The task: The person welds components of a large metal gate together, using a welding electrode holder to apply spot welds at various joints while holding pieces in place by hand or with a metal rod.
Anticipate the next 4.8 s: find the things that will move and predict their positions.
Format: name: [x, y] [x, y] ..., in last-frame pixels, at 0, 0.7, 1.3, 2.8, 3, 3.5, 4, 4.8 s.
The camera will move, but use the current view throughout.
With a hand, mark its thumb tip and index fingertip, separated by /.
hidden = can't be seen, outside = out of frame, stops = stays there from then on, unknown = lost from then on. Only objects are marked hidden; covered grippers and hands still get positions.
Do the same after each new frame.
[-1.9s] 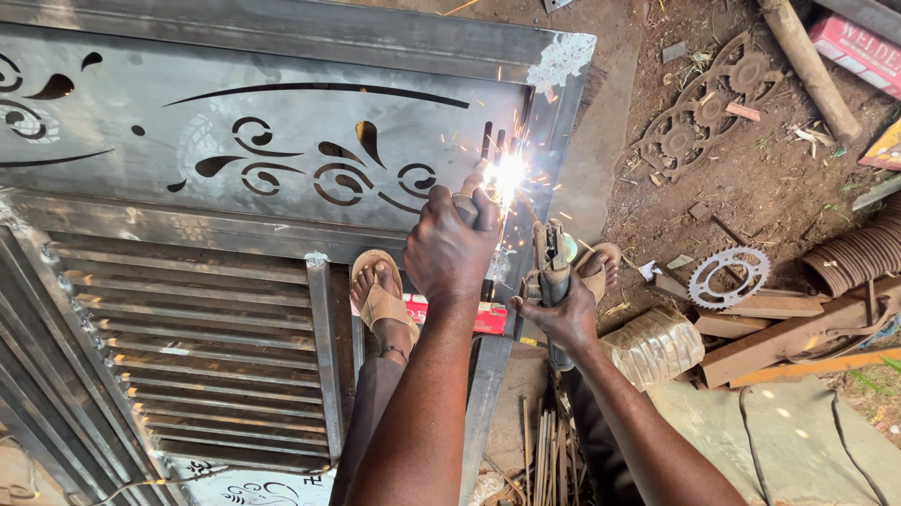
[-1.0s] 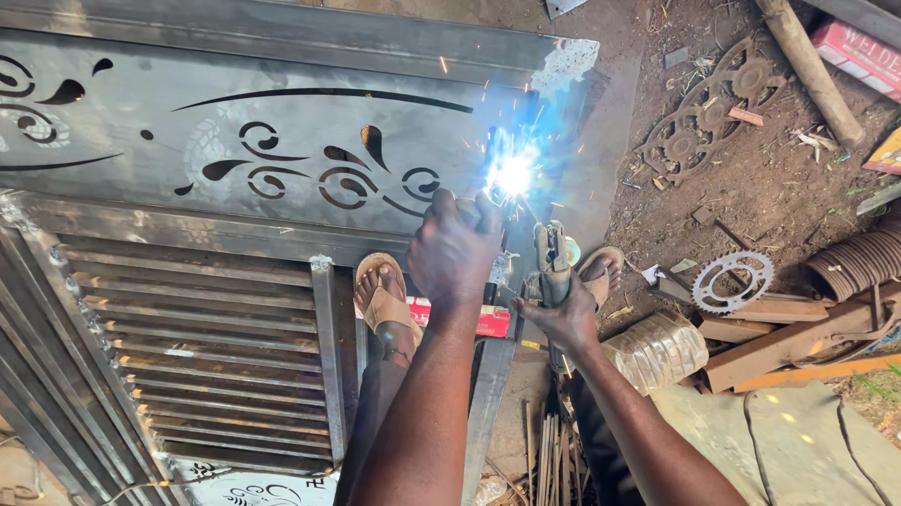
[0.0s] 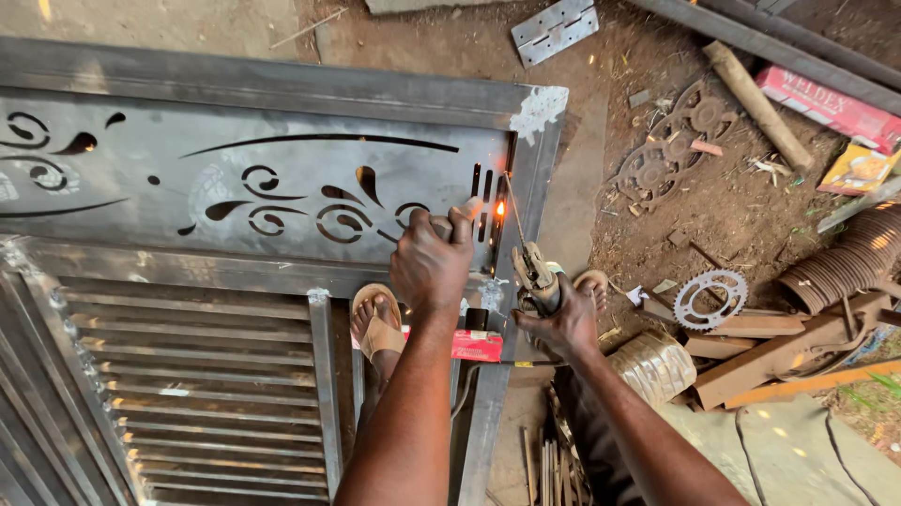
wooden-handled hammer: [453, 222] [474, 172] stops
welding electrode holder: [539, 281] [531, 251] [533, 247] [550, 240] [549, 240] [548, 234] [552, 229] [550, 225]
left hand: [453, 208]/[430, 222] [471, 170]/[444, 180] [474, 162]/[445, 176] [479, 157]/[447, 172] [479, 157]/[448, 170] [482, 158]/[451, 174] stops
right hand: [517, 315]/[541, 277] [510, 286]/[538, 263] [505, 283]/[531, 254] [514, 271]/[538, 240] [514, 271]/[534, 243] [514, 266]/[536, 234] [516, 258]/[537, 232] [514, 257]/[536, 227]

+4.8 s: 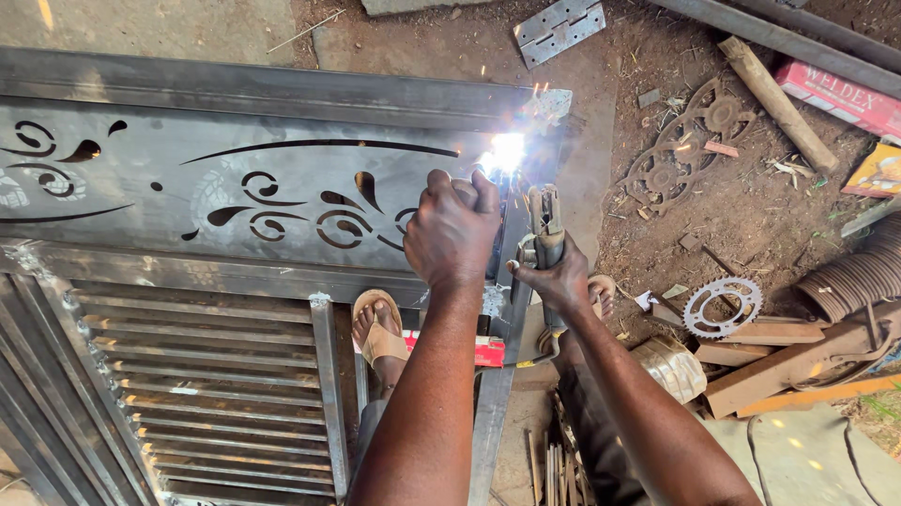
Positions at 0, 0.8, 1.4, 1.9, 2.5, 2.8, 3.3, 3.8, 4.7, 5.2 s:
wooden-handled hammer: [466, 188] [464, 190] [465, 188] [467, 188] [467, 191] [469, 189] [473, 191] [476, 192] [384, 159] [392, 160]
welding electrode holder: [548, 235] [537, 228] [538, 222] [539, 220] [541, 217] [546, 215] [549, 212] [550, 232] [496, 231] [479, 208]
left hand: [476, 175]/[446, 189] [474, 176]/[446, 192] [472, 177]/[447, 193] [475, 178]/[445, 194] [475, 180]/[447, 196] [476, 179]/[447, 197] [480, 180]/[453, 196] [488, 180]/[457, 194] [378, 176]/[353, 172] [410, 189]/[370, 168]
right hand: [512, 266]/[534, 236] [507, 262]/[532, 233] [508, 256]/[532, 219] [509, 255]/[532, 220] [511, 253]/[535, 218] [514, 250]/[536, 217] [514, 246]/[537, 217] [516, 269]/[534, 229] [485, 269]/[501, 229] [470, 248]/[488, 209]

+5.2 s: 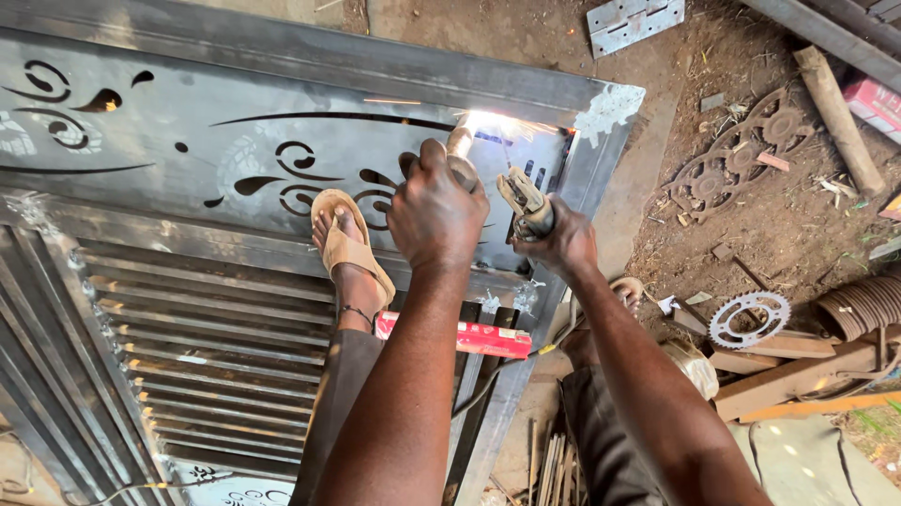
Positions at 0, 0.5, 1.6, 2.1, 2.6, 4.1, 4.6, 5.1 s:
wooden-handled hammer: [459, 153] [470, 146] [475, 140] [477, 139] [478, 139] [452, 187] [404, 284] [401, 289]
welding electrode holder: [528, 204] [546, 194] [553, 187] [554, 184] [552, 183] [569, 310] [515, 309] [479, 304]
left hand: [474, 184]/[437, 160] [478, 166]/[446, 146] [487, 171]/[452, 141] [482, 168]/[455, 146] [486, 166]/[456, 143] [443, 216]/[424, 205] [395, 308]/[379, 304] [396, 318]/[373, 308]
right hand: [515, 245]/[537, 206] [520, 234]/[541, 190] [518, 225]/[545, 193] [520, 222]/[549, 188] [523, 224]/[541, 190] [537, 338]/[583, 302] [487, 342]/[522, 304] [456, 338]/[480, 307]

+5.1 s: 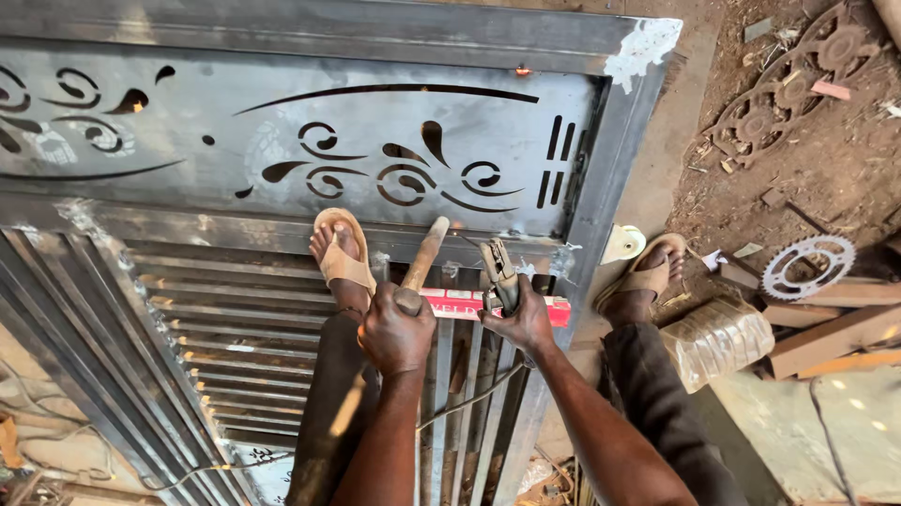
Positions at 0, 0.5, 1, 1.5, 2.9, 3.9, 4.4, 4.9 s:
welding electrode holder: [503, 278] [494, 276] [483, 282] [479, 283] [475, 281] [473, 280] [480, 286] [498, 278]
left hand: [418, 295]/[393, 287] [428, 298]/[402, 294] [434, 297]/[401, 279] [433, 300]/[408, 303] [432, 302]/[404, 294] [432, 301]/[406, 297] [434, 299]/[405, 288] [422, 323]/[401, 299]

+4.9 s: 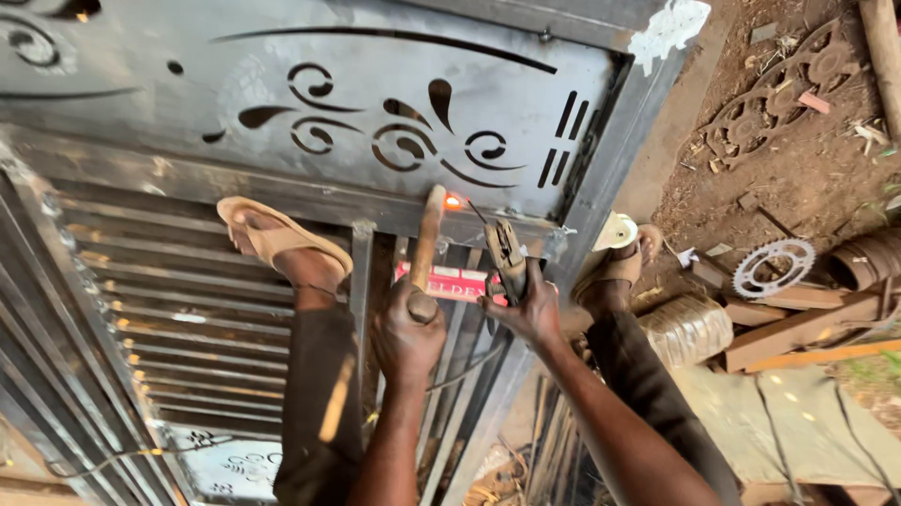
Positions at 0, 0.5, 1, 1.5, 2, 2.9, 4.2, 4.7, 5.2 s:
wooden-handled hammer: [427, 253] [332, 239] [353, 248] stops
welding electrode holder: [508, 264] [438, 251] [417, 250] [413, 248] [417, 250] [422, 248] [420, 249] [420, 245] [430, 245]
left hand: [434, 307]/[412, 280] [331, 271]/[311, 265] [362, 291]/[339, 279] [356, 292]/[339, 292] [360, 291]/[339, 295] [360, 292]/[340, 296] [359, 293]/[340, 293] [360, 294]/[341, 294] [352, 291]/[329, 267]
right hand: [485, 300]/[515, 269] [427, 292]/[450, 253] [420, 285]/[433, 248] [421, 288]/[436, 244] [422, 284]/[439, 252] [430, 291]/[441, 254] [423, 283]/[440, 246] [422, 280]/[444, 254] [414, 279]/[441, 247]

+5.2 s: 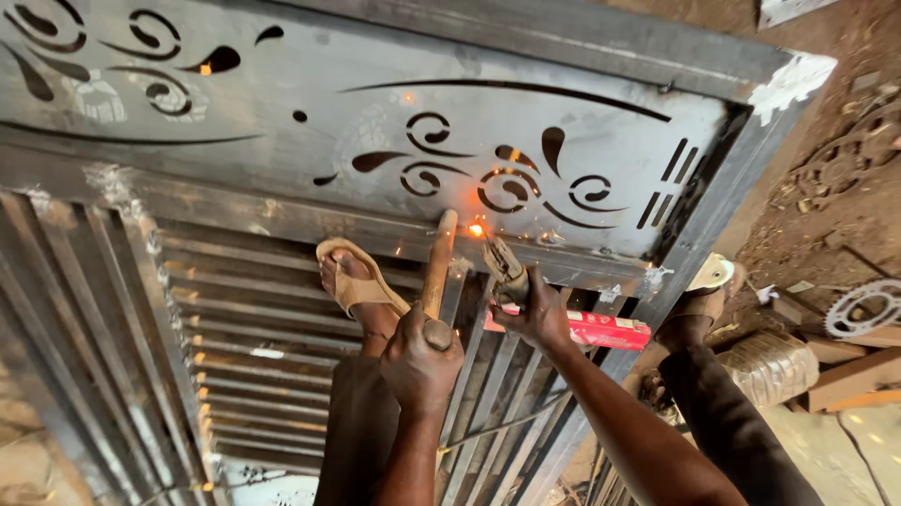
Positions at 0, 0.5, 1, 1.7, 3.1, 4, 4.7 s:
wooden-handled hammer: [439, 278] [358, 257] [309, 228] [324, 235] [318, 244] [299, 243] [301, 243]
welding electrode holder: [507, 273] [479, 311] [411, 256] [391, 244] [371, 250] stops
left hand: [443, 324]/[422, 300] [355, 293]/[336, 287] [327, 251]/[319, 218] [319, 262]/[303, 233] [318, 263]/[302, 237] [301, 265]/[279, 233] [298, 264]/[275, 242]
right hand: [491, 307]/[518, 275] [452, 362]/[491, 296] [384, 294]/[436, 253] [361, 276]/[403, 246] [350, 286]/[387, 262] [352, 282]/[380, 257] [351, 279]/[373, 251]

